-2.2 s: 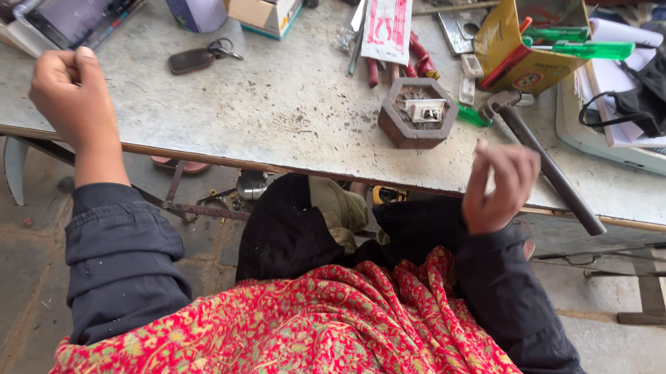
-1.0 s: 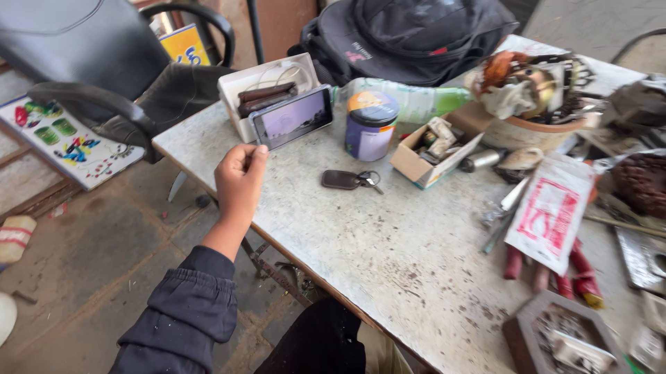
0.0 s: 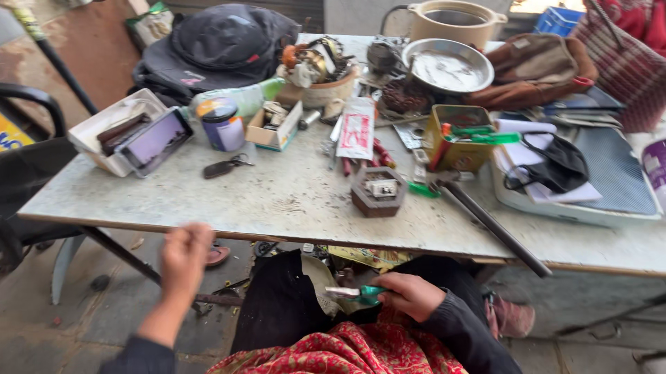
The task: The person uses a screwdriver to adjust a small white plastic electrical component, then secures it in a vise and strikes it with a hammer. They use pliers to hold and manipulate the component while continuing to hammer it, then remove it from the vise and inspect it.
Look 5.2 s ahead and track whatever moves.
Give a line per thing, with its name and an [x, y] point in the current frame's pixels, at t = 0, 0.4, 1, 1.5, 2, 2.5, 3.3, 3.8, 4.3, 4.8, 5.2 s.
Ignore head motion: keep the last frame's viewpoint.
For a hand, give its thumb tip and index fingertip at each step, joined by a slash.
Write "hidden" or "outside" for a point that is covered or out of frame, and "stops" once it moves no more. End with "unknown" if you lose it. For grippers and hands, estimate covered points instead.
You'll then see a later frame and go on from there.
small white plastic electrical switch: [382, 188] [382, 188] [382, 188] [380, 161] [377, 159] [380, 156] [380, 156] [379, 159] stops
teal-handled pliers: [357, 294] [335, 234] [314, 177] stops
left hand: [207, 228]/[211, 229] [342, 242]/[341, 229] [362, 201]/[362, 182] [391, 177]/[391, 157] [384, 172]/[389, 158] [380, 168]/[386, 153] [384, 167]/[389, 155] [376, 154]/[391, 161] [377, 161]/[390, 161] [376, 162]/[390, 166] [373, 161]/[386, 161]
right hand: [380, 296]/[371, 281] [372, 256]/[365, 232] [395, 213]/[401, 205] [395, 168]/[396, 157] [396, 171]/[395, 161] [393, 173]/[392, 158] [393, 169]/[391, 159] [385, 174]/[388, 153] [378, 182]/[381, 144] [377, 176]/[379, 147] [376, 169]/[374, 149]

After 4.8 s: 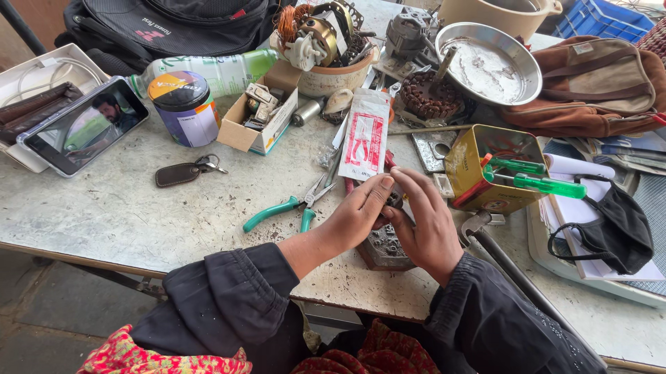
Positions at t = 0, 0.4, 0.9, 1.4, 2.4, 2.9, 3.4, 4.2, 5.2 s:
small white plastic electrical switch: [393, 196] [389, 190] [399, 177] [399, 184] [398, 177] [399, 184] [401, 179] [399, 192] [399, 182]
left hand: [387, 182]/[403, 184] [382, 178]/[399, 176] [390, 183]/[400, 171] [395, 187]/[405, 172] [392, 182]/[402, 164] [391, 182]/[402, 170] [395, 186]/[401, 159] [394, 182]/[404, 179] [393, 187]/[404, 170]
right hand: [387, 209]/[396, 169] [388, 199]/[389, 168] [396, 202]/[409, 163] [409, 193]/[405, 170] [405, 203]/[412, 177] [408, 206]/[420, 202] [409, 205]/[419, 188] [414, 208]/[419, 201] [409, 206]/[410, 188]

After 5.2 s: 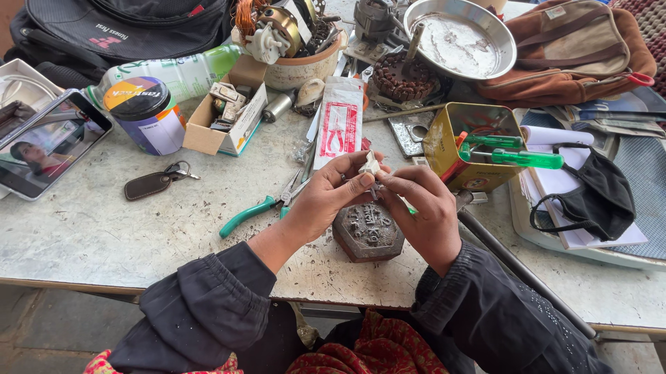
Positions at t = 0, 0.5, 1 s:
small white plastic electrical switch: [371, 169] [281, 124] [294, 137]
left hand: [364, 176]/[376, 157] [264, 111]/[288, 90] [281, 115]/[308, 107]
right hand: [382, 193]/[381, 174] [427, 178]/[430, 171] [420, 200]/[419, 188]

